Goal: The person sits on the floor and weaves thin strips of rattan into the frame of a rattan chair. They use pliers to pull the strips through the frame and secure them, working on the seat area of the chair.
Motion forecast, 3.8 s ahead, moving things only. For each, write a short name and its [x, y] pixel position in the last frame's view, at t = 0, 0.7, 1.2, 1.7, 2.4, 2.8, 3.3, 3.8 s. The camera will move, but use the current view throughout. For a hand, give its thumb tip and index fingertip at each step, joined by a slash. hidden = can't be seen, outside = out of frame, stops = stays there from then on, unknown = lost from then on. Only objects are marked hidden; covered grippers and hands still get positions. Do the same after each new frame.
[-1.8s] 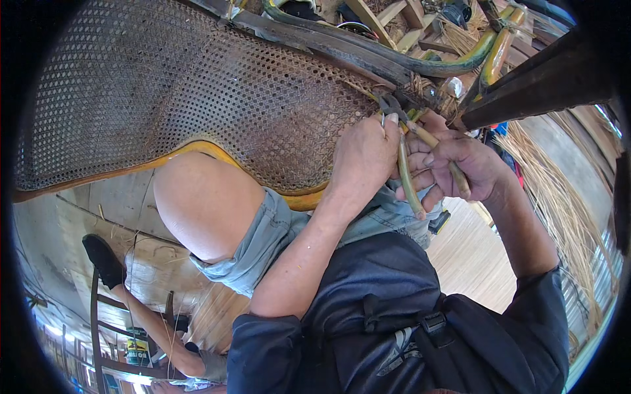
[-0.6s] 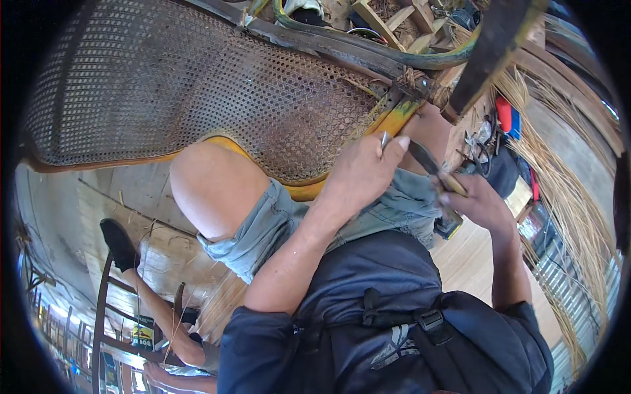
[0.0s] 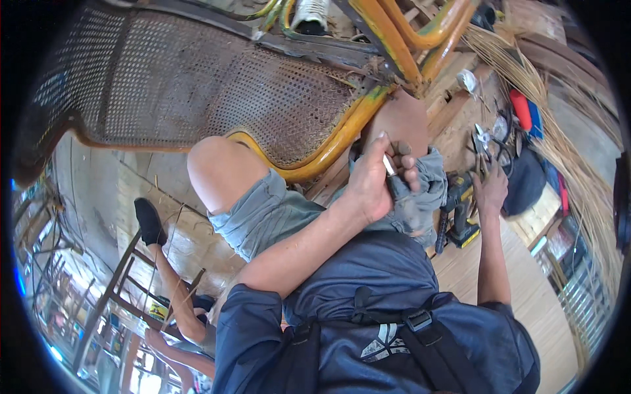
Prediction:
yellow rattan chair with woven cane mesh: [266, 98] [254, 111] [268, 108] [277, 112] stops
dark-handled chisel tool: [399, 192] [319, 57] [306, 50] [342, 64] hidden hidden [353, 53] hidden
left hand: [384, 134]/[407, 149] [355, 131]/[335, 114] [362, 137]/[337, 110] [361, 136]/[338, 109] [362, 136]/[339, 109] [352, 132]/[339, 116] [362, 135]/[338, 112] [362, 134]/[338, 111]
right hand: [477, 173]/[491, 157] [295, 39]/[284, 4] [272, 29]/[280, 30] [284, 12]/[302, 26] [280, 37]/[299, 42] [273, 68]/[290, 59] outside/[341, 5] [271, 58]/[288, 51]

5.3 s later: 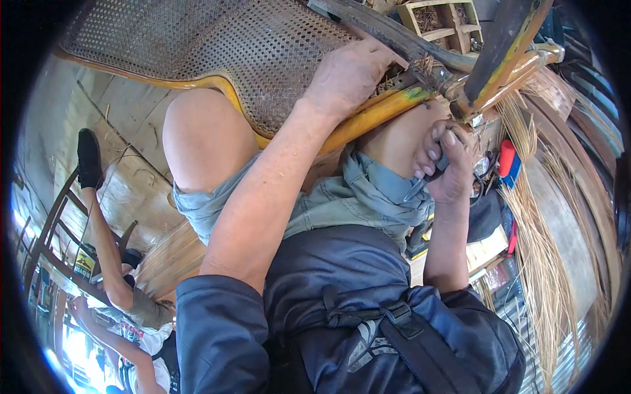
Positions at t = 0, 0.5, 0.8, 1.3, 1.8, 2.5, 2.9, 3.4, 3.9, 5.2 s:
yellow rattan chair with woven cane mesh: [281, 59] [279, 52] [277, 44] [276, 39] [281, 31] [281, 32] [280, 31] [279, 36] [296, 20] [281, 28]
dark-handled chisel tool: [432, 172] [435, 165] [453, 170] [443, 171] [432, 170] [431, 170] [430, 168] [431, 169] [430, 173] [435, 184]
left hand: [382, 66]/[395, 62] [381, 69]/[385, 64] [381, 70]/[387, 65] [387, 106]/[392, 88] [391, 79]/[392, 68] [387, 81]/[385, 75] [374, 65]/[368, 71] [370, 86]/[364, 84] [392, 79]/[384, 77] [385, 88]/[380, 81]
right hand: [452, 134]/[438, 139] [453, 132]/[436, 131] [469, 139]/[446, 142] [432, 169]/[440, 171] [419, 169]/[427, 171] [419, 169]/[427, 168] [419, 165]/[426, 170] [421, 166]/[429, 171] [418, 170]/[424, 174] [482, 157]/[481, 155]

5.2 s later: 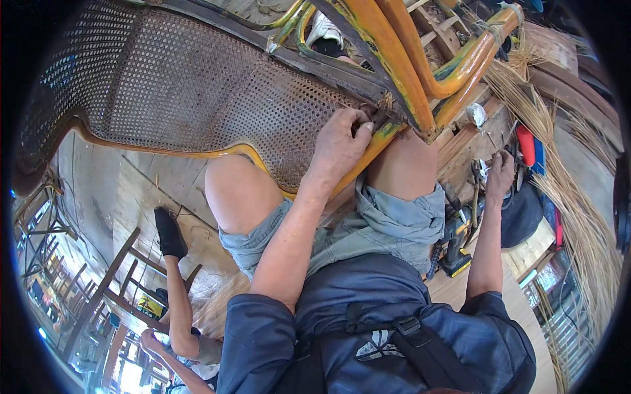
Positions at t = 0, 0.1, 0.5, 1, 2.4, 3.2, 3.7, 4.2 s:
yellow rattan chair with woven cane mesh: [266, 103] [267, 104] [267, 105] [279, 105] [264, 127] [248, 137] [262, 132] [251, 138]
thin glue applicator stick: [512, 135] [511, 136] [521, 140] [507, 134] hidden hidden [489, 141] [493, 130]
left hand: [366, 126]/[363, 119] [364, 127]/[360, 122] [365, 131]/[360, 123] [367, 134]/[361, 125] [351, 151]/[372, 141] [339, 159]/[347, 148] [333, 161]/[343, 148] [343, 169]/[357, 162]
right hand: [498, 154]/[498, 152] [500, 154]/[500, 151] [511, 153]/[514, 146] [524, 142]/[521, 137] [439, 78]/[430, 63] [426, 95]/[419, 76] [548, 139]/[545, 126] [514, 141]/[507, 140]

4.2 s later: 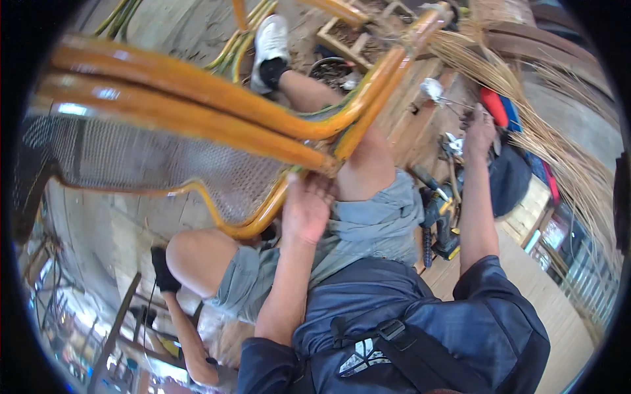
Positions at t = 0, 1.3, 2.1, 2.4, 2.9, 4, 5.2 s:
yellow rattan chair with woven cane mesh: [212, 163] [214, 150] [214, 155] [207, 153] [210, 153] [203, 150] [226, 164]
left hand: [302, 174]/[316, 165] [285, 152]/[279, 153] [287, 147]/[284, 145] [274, 151]/[271, 148] [294, 144]/[289, 145] [289, 151]/[286, 148] [292, 165]/[304, 147]
right hand: [479, 107]/[472, 108] [480, 101]/[475, 103] [481, 100]/[476, 102] [482, 100]/[476, 102] [481, 99]/[475, 101] [477, 98]/[473, 96] [463, 98]/[459, 98]

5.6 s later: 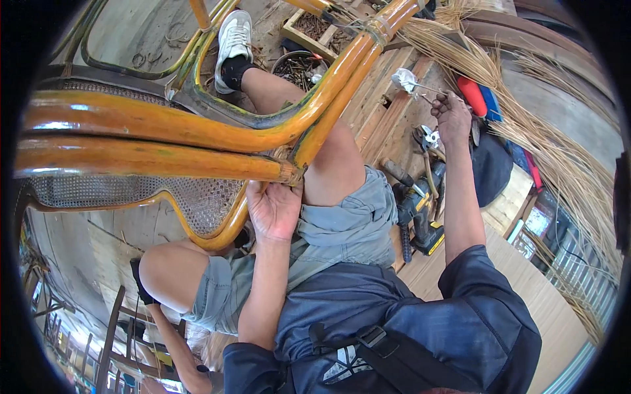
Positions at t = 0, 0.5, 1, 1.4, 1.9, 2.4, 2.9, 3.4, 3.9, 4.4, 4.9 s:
yellow rattan chair with woven cane mesh: [187, 182] [171, 179] [172, 177] [194, 169] [203, 162] stops
thin glue applicator stick: [429, 89] [428, 97] [359, 150] [221, 170] [244, 139] [247, 138] [238, 144] [239, 142] [243, 140] [250, 136] [250, 133]
left hand: [254, 176]/[264, 155] [259, 175]/[273, 157] [269, 164]/[282, 149] [279, 154]/[289, 145] [279, 154]/[286, 145] [285, 154]/[287, 143] stops
right hand: [451, 94]/[444, 92] [450, 96]/[444, 94] [436, 144]/[397, 125] [204, 166]/[215, 144] [225, 132]/[235, 114] [226, 130]/[236, 112] [221, 144]/[230, 127] [223, 139]/[233, 122] [231, 140]/[243, 124] [239, 130]/[246, 117] [241, 129]/[248, 120]

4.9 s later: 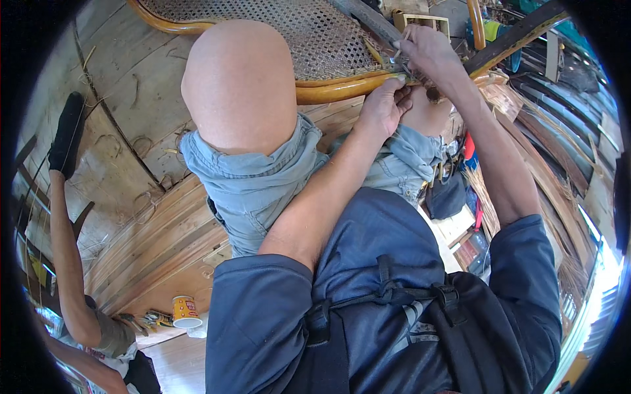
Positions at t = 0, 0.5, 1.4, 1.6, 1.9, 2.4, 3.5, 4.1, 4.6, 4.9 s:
yellow rattan chair with woven cane mesh: [312, 30] [309, 33] [305, 33] [290, 9] outside outside outside [280, 4] [285, 6] [282, 1]
thin glue applicator stick: [400, 49] [401, 51] [397, 54] hidden hidden hidden hidden hidden [413, 42] [534, 147]
left hand: [402, 81]/[403, 79] [399, 81]/[400, 78] [393, 83]/[396, 81] [391, 83]/[398, 80] [383, 74]/[394, 70] [380, 74]/[387, 73] [388, 77]/[395, 77] [394, 77]/[395, 77] [397, 79]/[398, 78] [390, 75]/[393, 75]
right hand: [404, 43]/[407, 43] [403, 34]/[411, 38] [398, 49]/[401, 47] [396, 42]/[396, 31] [377, 41]/[376, 43] [398, 34]/[391, 19] [402, 45]/[396, 22] [396, 51]/[395, 38] [418, 44]/[412, 39] [540, 150]/[537, 144]

